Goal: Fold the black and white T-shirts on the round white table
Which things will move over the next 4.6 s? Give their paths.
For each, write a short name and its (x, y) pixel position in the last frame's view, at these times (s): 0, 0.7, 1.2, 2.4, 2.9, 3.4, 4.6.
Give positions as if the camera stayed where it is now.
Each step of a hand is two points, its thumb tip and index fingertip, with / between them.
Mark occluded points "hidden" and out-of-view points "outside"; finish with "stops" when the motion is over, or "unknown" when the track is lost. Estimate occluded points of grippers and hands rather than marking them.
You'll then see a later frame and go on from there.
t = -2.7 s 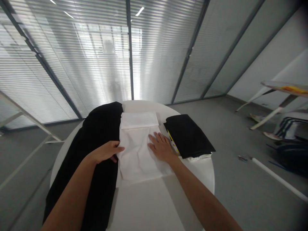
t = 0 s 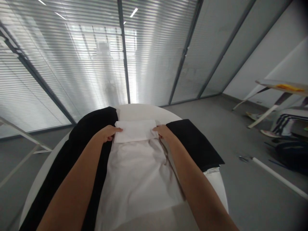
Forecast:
white T-shirt: (138, 164) (135, 155) (136, 163) (135, 154) (136, 154) (137, 159) (137, 161)
left hand: (125, 131)/(119, 132) (115, 131)/(114, 123) (118, 145)/(111, 149) (119, 130)/(118, 129) unknown
right hand: (153, 129)/(153, 128) (152, 127)/(150, 121) (153, 137)/(153, 133) (154, 135)/(151, 126) (155, 144)/(152, 132) (161, 155)/(157, 147) (152, 151)/(162, 140)

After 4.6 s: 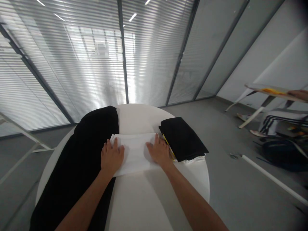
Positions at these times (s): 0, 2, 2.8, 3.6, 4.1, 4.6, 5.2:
white T-shirt: (136, 153) (187, 135) stops
black T-shirt with pink lettering: (82, 166) (82, 166) (82, 166) (85, 174) (99, 178) (104, 176) (116, 173)
left hand: (123, 148)/(118, 139) (107, 148)/(106, 142) (91, 147)/(83, 146) (88, 156)/(84, 160) (157, 146)/(157, 134) (151, 180)/(147, 187) (156, 192)/(164, 191)
right hand: (149, 143)/(157, 134) (201, 146)/(212, 137) (140, 152)/(142, 142) (141, 153)/(143, 144) (156, 148)/(151, 141) (167, 157)/(164, 147) (147, 143)/(144, 143)

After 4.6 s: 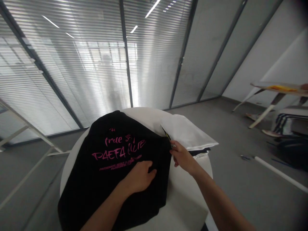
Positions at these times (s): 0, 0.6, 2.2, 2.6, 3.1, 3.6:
black T-shirt with pink lettering: (116, 167) (126, 164) (127, 150) (129, 153) stops
left hand: (156, 169)/(153, 176) (160, 179)/(168, 180) (86, 122)/(81, 118) (114, 131)/(114, 128) stops
right hand: (170, 151)/(167, 143) (152, 139)/(149, 140) (156, 102)/(157, 101) (153, 117)/(156, 114) (166, 110)/(169, 107) (157, 112)/(159, 111)

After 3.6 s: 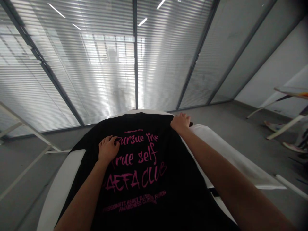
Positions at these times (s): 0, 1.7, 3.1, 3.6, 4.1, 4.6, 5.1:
left hand: (118, 142)/(118, 137) (87, 128)/(84, 120) (127, 130)/(123, 125) (132, 134)/(129, 126) stops
right hand: (174, 119)/(176, 118) (142, 138)/(144, 132) (142, 137)/(144, 131) (149, 131)/(148, 128) unknown

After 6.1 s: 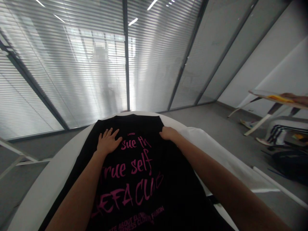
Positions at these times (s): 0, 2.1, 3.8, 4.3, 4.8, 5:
black T-shirt with pink lettering: (130, 176) (108, 186) (148, 227) outside outside outside
left hand: (121, 137)/(118, 129) (91, 146)/(84, 151) outside/(123, 213) outside/(84, 214) outside outside
right hand: (161, 132)/(162, 133) (141, 166)/(139, 156) (185, 198)/(181, 184) outside unknown

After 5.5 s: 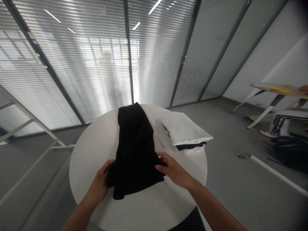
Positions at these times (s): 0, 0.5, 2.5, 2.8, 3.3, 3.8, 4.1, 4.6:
black T-shirt with pink lettering: (136, 153) (140, 167) (140, 145) (141, 137) (140, 140) (140, 145) stops
left hand: (116, 167)/(120, 164) (115, 174)/(114, 180) (131, 118)/(129, 118) (128, 109)/(126, 108) (125, 117)/(126, 113) (128, 116)/(124, 119) (129, 120)/(130, 117) (135, 118)/(134, 115)
right hand: (157, 167)/(154, 155) (170, 170)/(167, 163) (147, 115)/(148, 115) (149, 109)/(150, 107) (153, 114)/(155, 112) (148, 118)/(149, 117) (148, 121)/(148, 119) (143, 116)/(144, 112)

